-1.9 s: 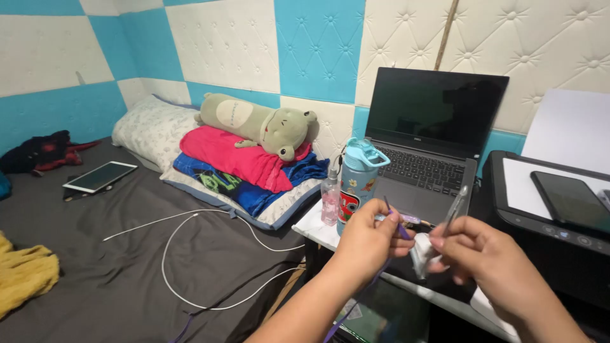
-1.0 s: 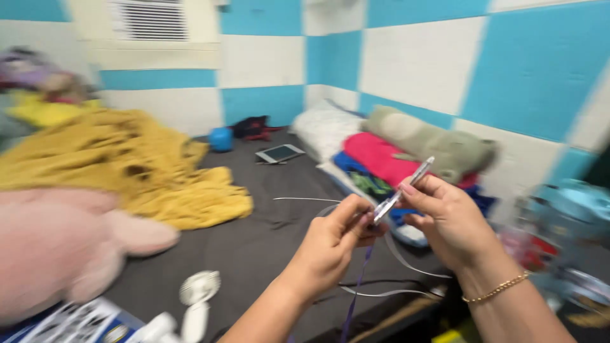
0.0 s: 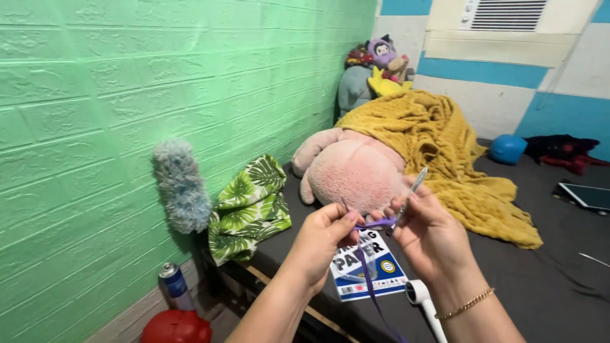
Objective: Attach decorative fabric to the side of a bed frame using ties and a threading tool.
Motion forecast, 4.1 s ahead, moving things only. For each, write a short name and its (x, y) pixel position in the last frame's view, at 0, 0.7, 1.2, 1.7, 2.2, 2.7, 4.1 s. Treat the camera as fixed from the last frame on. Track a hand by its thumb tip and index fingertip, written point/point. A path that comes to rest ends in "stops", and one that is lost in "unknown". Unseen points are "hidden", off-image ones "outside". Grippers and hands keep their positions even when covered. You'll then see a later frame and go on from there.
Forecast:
purple ribbon tie: (367, 227) (413, 230) (436, 236) (428, 248) (424, 263) (427, 254) (426, 247)
clear pen threading tool: (410, 197) (439, 213) (494, 236) (430, 273) (423, 273) (425, 288) (432, 295)
left hand: (354, 214)/(359, 222) (418, 214)/(415, 214) (415, 215)/(420, 220) (421, 222)/(425, 227) (433, 247)/(442, 250) (436, 266)/(430, 259) (420, 237)/(414, 244)
right hand: (417, 194)/(406, 178) (423, 232)/(417, 221) (457, 244)/(452, 243) (441, 252)/(437, 248) (439, 238)/(440, 237) (438, 240)/(440, 248) (473, 243)/(449, 248)

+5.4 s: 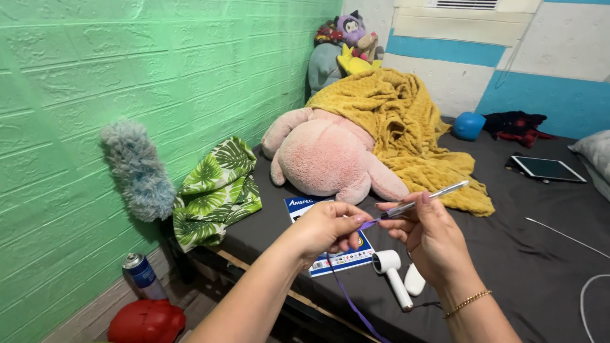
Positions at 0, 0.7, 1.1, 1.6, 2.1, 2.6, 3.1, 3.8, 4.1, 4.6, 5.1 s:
purple ribbon tie: (367, 225) (322, 235) (328, 242) (329, 228) (378, 243) (461, 269) (566, 290) outside outside outside (596, 243)
clear pen threading tool: (424, 198) (333, 186) (329, 198) (320, 184) (369, 178) (439, 169) (545, 156) outside outside (573, 162) (532, 165)
green leaf-print fabric: (216, 194) (216, 194) (214, 195) (222, 195) (269, 194) (356, 227) (437, 239) (409, 224) (432, 186) (436, 174) (464, 252)
left hand: (363, 218)/(370, 223) (250, 227)/(250, 228) (217, 236)/(213, 224) (221, 224)/(221, 231) (355, 242)/(357, 238) (411, 205)/(420, 190) (420, 168)/(416, 168) (391, 135)/(389, 125) (359, 120)/(357, 106) (351, 115)/(352, 104) (519, 218)/(519, 203)
right hand: (427, 193)/(405, 201) (327, 199)/(319, 188) (326, 206)/(332, 185) (318, 198)/(306, 197) (340, 202)/(338, 207) (440, 184)/(448, 194) (550, 174)/(561, 176) outside outside outside (537, 181)/(555, 191)

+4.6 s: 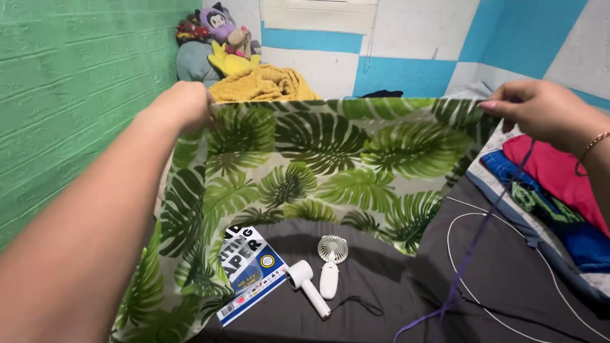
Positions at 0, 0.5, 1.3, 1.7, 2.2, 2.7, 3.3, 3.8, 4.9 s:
purple ribbon tie: (469, 250) (420, 214) (426, 269) (445, 265) (453, 271) (446, 269) (421, 188) (401, 186) (412, 195)
clear pen threading tool: (399, 149) (371, 158) (391, 182) (407, 197) (407, 195) (401, 200) (403, 194) (393, 189) (399, 193)
green leaf-print fabric: (305, 176) (333, 251) (336, 262) (337, 261) (334, 260) (344, 261) (357, 261) (369, 246) (371, 254)
left hand: (213, 127)/(212, 115) (371, 205)/(370, 191) (373, 208)/(367, 201) (361, 203)/(357, 205) (362, 209)/(360, 207) (362, 214)/(362, 204) (389, 218)/(388, 210) (388, 189)/(388, 186) (389, 197)/(394, 194)
right hand: (486, 106)/(494, 117) (376, 171)/(390, 176) (409, 203)/(395, 193) (436, 203)/(433, 196) (436, 201)/(432, 191) (430, 205)/(423, 196) (405, 197)/(420, 176) (396, 197)/(405, 180) (420, 201)/(422, 189)

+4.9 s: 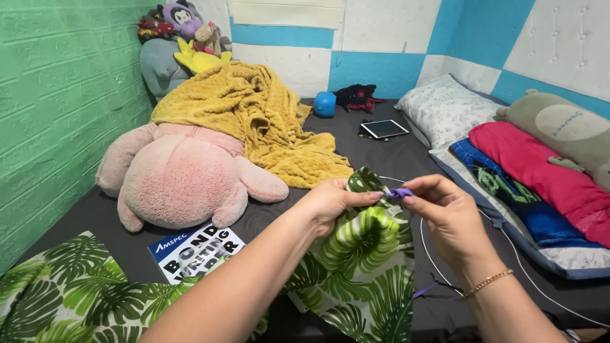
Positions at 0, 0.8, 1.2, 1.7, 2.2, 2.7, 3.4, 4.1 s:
purple ribbon tie: (400, 193) (407, 181) (429, 281) (403, 213) (419, 197) (416, 200) (410, 231) (387, 241)
green leaf-print fabric: (357, 262) (360, 253) (363, 268) (358, 275) (357, 271) (338, 266) (335, 292) (336, 299)
left hand: (376, 197)/(381, 193) (379, 213)/(382, 203) (378, 222)/(374, 218) (373, 228)/(367, 221) (374, 229)/(369, 223) (342, 226)/(344, 218) (359, 249)/(369, 235) (374, 230)/(362, 251)
right hand: (409, 200)/(410, 187) (397, 189)/(405, 185) (391, 194)/(391, 192) (406, 186)/(403, 193) (439, 177)/(435, 188) (457, 167)/(448, 177) (402, 190)/(396, 196) (370, 215)/(363, 217)

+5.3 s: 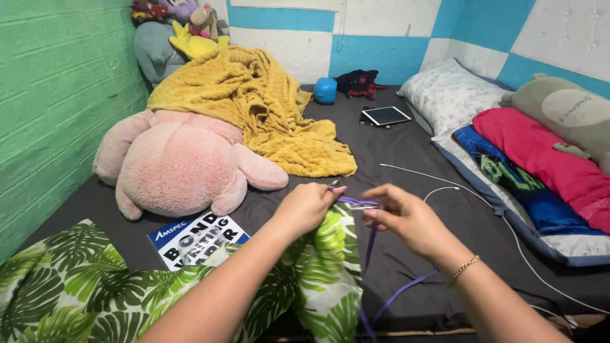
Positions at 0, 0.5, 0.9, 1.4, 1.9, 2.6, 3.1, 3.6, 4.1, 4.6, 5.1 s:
purple ribbon tie: (360, 203) (384, 189) (416, 157) (388, 167) (402, 143) (393, 138) (394, 131) (378, 138) (369, 138) (360, 136) (394, 117)
green leaf-print fabric: (319, 272) (345, 255) (373, 235) (355, 241) (370, 226) (347, 222) (344, 241) (339, 240) (330, 248) (338, 251) (340, 244)
left hand: (342, 189)/(328, 204) (370, 195)/(369, 196) (371, 210)/(368, 205) (374, 171)/(376, 172) (379, 194)/(375, 180) (354, 192)/(358, 184) (355, 188)/(358, 189) (361, 184)/(353, 163) (371, 168)/(372, 160) (360, 184)/(357, 180) (365, 200)/(369, 188)
right hand: (371, 214)/(364, 201) (386, 187)/(386, 179) (422, 161)/(426, 149) (378, 187)/(392, 158) (389, 161)/(405, 144) (386, 155)/(400, 130) (383, 154)/(402, 125) (357, 182)/(387, 132) (357, 183)/(385, 130) (368, 174)/(380, 134) (381, 166)/(413, 117)

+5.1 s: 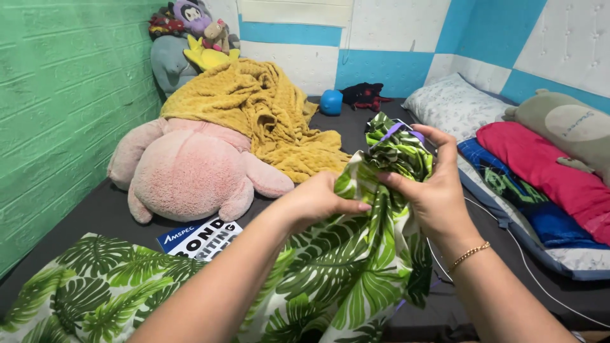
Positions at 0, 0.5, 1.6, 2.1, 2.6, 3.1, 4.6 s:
purple ribbon tie: (396, 131) (379, 162) hidden (498, 319) (459, 315) (463, 318) (460, 320)
green leaf-print fabric: (343, 252) (327, 262) (331, 257) (328, 271) (323, 273) (328, 268) (335, 261)
left hand: (367, 210)/(372, 198) (341, 203)/(339, 193) (249, 194)/(251, 188) (329, 222)/(328, 211) (342, 225)/(361, 174) (345, 214)/(334, 213) (349, 225)/(350, 214)
right hand: (383, 177)/(414, 131) (418, 169)/(420, 143) (522, 193)/(535, 196) (368, 228)/(370, 216) (367, 224)/(360, 214) (394, 216)/(390, 211) (386, 198)/(380, 186)

